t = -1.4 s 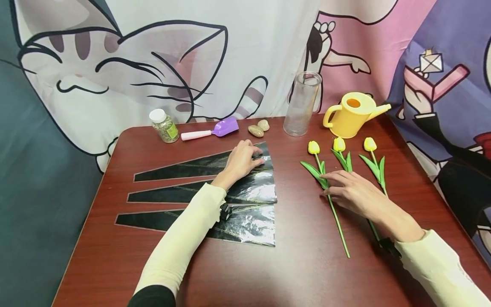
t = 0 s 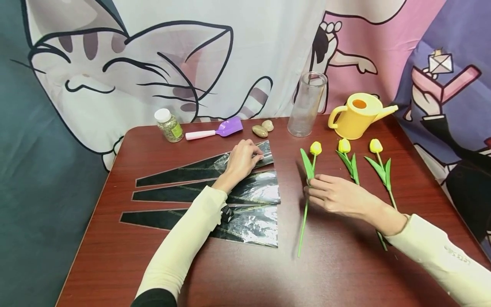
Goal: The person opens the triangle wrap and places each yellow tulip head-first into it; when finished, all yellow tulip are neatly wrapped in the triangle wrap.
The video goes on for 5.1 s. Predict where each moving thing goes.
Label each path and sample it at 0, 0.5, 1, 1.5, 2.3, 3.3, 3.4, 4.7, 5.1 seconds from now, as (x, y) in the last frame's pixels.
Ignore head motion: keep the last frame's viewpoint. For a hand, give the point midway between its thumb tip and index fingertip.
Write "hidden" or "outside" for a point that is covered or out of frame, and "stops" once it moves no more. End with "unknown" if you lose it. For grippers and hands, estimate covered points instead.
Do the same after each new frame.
yellow tulip: (308, 192) (315, 169) (327, 152) (311, 156) (275, 160) (270, 161) (270, 160) (269, 160) (255, 162)
right hand: (313, 194) (314, 172) (323, 155) (308, 159) (273, 160) (270, 161) (270, 160) (305, 155) (291, 158)

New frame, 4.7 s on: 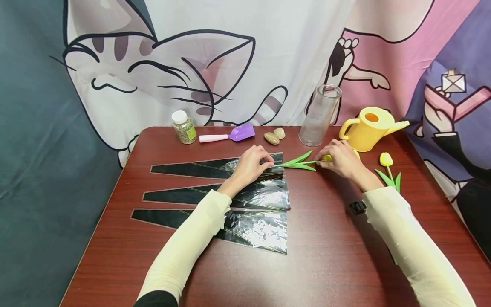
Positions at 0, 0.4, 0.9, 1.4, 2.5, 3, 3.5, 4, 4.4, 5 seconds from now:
yellow tulip: (281, 165) (268, 167) (254, 169) (252, 171) (251, 172) (251, 172) (245, 170) (234, 169) stops
left hand: (273, 164) (277, 163) (281, 164) (279, 164) (279, 165) (279, 164) (280, 163) (281, 162) (280, 161) (280, 155)
right hand: (317, 163) (303, 165) (289, 166) (292, 165) (307, 172) (307, 173) (300, 167) (289, 164) (289, 164) (315, 171)

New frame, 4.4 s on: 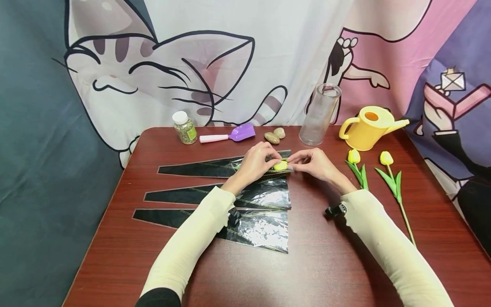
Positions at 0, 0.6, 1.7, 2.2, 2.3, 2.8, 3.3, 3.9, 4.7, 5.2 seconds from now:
yellow tulip: (370, 201) (370, 201) (370, 201) (370, 201) (370, 201) (370, 201) (370, 201) (371, 199) (375, 191) (363, 191)
left hand: (280, 160) (280, 155) (281, 181) (281, 192) stops
right hand: (290, 163) (315, 170) (344, 171) (364, 177) (366, 177) (371, 179) (372, 191) (373, 201) (374, 190) (363, 189)

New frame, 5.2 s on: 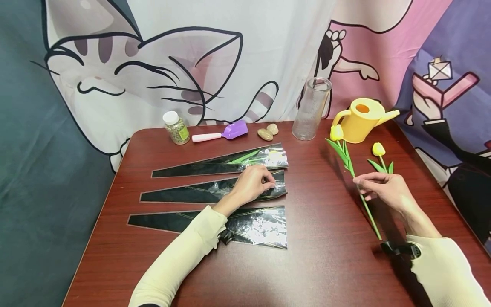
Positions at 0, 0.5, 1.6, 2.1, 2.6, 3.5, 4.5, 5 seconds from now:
yellow tulip: (357, 183) (348, 181) (332, 169) (308, 174) (294, 179) (285, 182) stops
black triangular plastic wrap: (222, 189) (222, 189) (224, 188) (228, 188) stops
left hand: (275, 185) (275, 185) (278, 182) stops
right hand: (357, 182) (352, 176) (332, 171) (305, 176) (296, 183) (293, 185) (321, 182) (320, 183)

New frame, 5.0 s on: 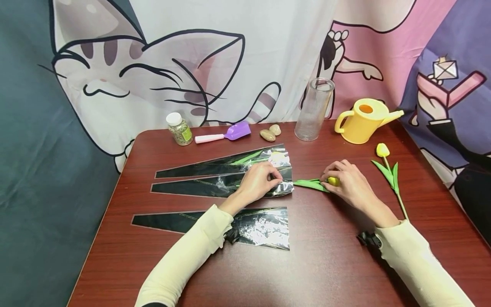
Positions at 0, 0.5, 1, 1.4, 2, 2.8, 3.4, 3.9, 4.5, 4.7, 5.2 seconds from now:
yellow tulip: (285, 182) (285, 183) (278, 182) (265, 184) (257, 185) (255, 187) (255, 187) (255, 187) (250, 185) (246, 185) (240, 187)
right hand: (323, 184) (324, 184) (316, 180) (301, 181) (295, 183) (314, 176) (314, 187) (314, 187) (310, 182) (305, 181) (299, 182)

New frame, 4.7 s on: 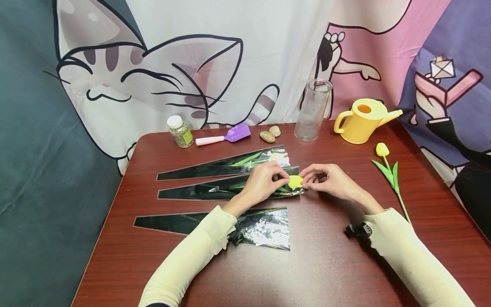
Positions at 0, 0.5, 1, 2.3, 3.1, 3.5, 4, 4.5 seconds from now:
left hand: (289, 181) (290, 180) (290, 182) (270, 219) (274, 225) (274, 223) (280, 220) (281, 219)
right hand: (304, 182) (298, 182) (307, 183) (364, 185) (361, 187) (362, 187) (366, 184) (395, 178)

